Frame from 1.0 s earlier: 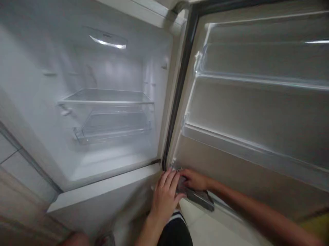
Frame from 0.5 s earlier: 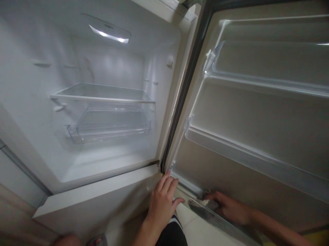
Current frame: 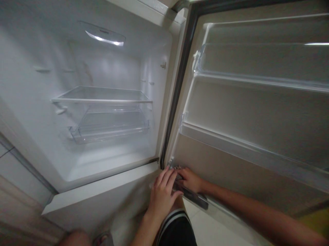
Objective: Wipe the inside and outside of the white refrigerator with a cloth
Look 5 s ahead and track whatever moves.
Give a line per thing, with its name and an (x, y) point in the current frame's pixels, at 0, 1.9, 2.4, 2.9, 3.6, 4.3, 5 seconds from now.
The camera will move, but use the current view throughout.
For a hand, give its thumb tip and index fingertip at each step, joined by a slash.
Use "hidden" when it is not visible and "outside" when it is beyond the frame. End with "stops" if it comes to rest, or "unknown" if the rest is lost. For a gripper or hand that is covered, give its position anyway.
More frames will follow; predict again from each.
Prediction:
gray-brown patterned cloth: (189, 191) (199, 191) (192, 190) (219, 204) (221, 203) (198, 193) (191, 198)
white refrigerator door: (252, 116) (266, 119) (267, 116) (271, 116) (270, 117) (268, 119) (270, 119)
left hand: (176, 190)/(177, 172) (177, 187)/(176, 179) (180, 189)/(178, 172) (184, 194)/(180, 177) (185, 192)/(178, 186) (183, 192)/(178, 180) (170, 182)/(177, 166)
right hand: (177, 181)/(168, 177) (193, 194)/(191, 193) (179, 183)/(178, 183) (209, 196)/(210, 198) (207, 195)/(209, 198) (190, 187)/(192, 189) (208, 201)/(193, 195)

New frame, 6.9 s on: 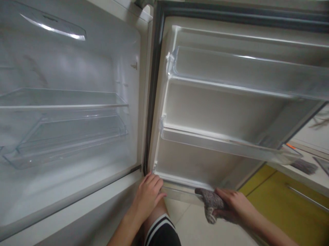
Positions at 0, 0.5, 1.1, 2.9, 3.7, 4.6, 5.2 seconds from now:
gray-brown patterned cloth: (212, 203) (160, 189) (152, 184) (233, 151) (192, 155) (170, 171) (196, 162)
left hand: (162, 193)/(163, 188) (146, 188)/(162, 172) (156, 142)/(153, 131) (171, 189)/(166, 191) (169, 190)/(165, 192) (170, 193)/(166, 194) (170, 193)/(166, 195)
right hand: (213, 209)/(217, 203) (162, 197)/(164, 185) (154, 195)/(156, 182) (226, 144)/(239, 142) (197, 159)/(185, 159) (171, 176)/(166, 174) (203, 167)/(193, 163)

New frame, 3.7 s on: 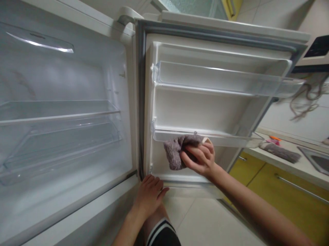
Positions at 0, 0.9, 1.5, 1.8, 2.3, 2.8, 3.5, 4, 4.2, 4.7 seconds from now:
gray-brown patterned cloth: (181, 150) (165, 169) (187, 158) (195, 175) (204, 156) (188, 153) (151, 192) (135, 223) (133, 222) (134, 216)
left hand: (166, 186)/(162, 189) (166, 189)/(163, 191) (166, 189)/(163, 191) (166, 189)/(162, 191) (166, 189)/(163, 191) (165, 190)/(163, 191) (150, 196)/(137, 169) (124, 187)/(122, 185) (112, 186)/(112, 187) (116, 201)/(112, 193)
right hand: (186, 153)/(175, 154) (166, 173)/(162, 172) (194, 161)/(184, 158) (198, 176)/(191, 176) (210, 161)/(204, 155) (191, 160)/(188, 149) (155, 180)/(149, 171) (162, 188)/(132, 201) (147, 213)/(141, 199) (147, 206)/(145, 194)

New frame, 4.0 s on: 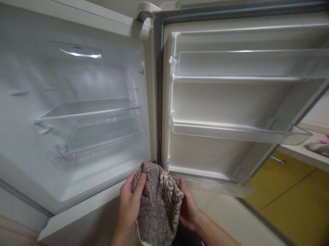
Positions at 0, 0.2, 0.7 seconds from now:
left hand: (146, 172)/(144, 172) (137, 171)/(136, 172) (141, 183)/(136, 177)
right hand: (181, 177)/(153, 185) (167, 197)/(161, 186) (167, 191)/(164, 182)

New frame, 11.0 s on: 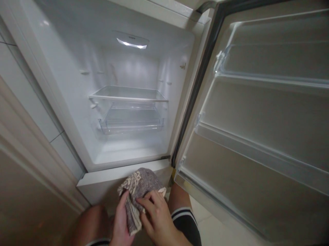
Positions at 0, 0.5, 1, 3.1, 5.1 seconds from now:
gray-brown patterned cloth: (140, 193) (136, 198) (133, 211) (110, 140) (110, 144)
right hand: (145, 210)/(136, 200) (124, 243)/(123, 216) (147, 216)/(148, 188) (106, 139)/(110, 138) (106, 147)/(108, 142)

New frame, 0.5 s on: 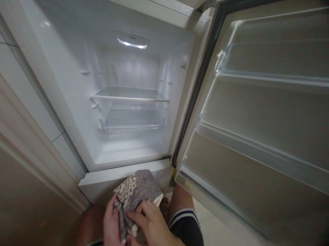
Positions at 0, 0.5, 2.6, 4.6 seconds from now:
gray-brown patterned cloth: (136, 198) (133, 211) (111, 140) (111, 144)
right hand: (124, 243)/(124, 216) (148, 216)/(149, 188) (107, 139)/(111, 138) (107, 147)/(108, 142)

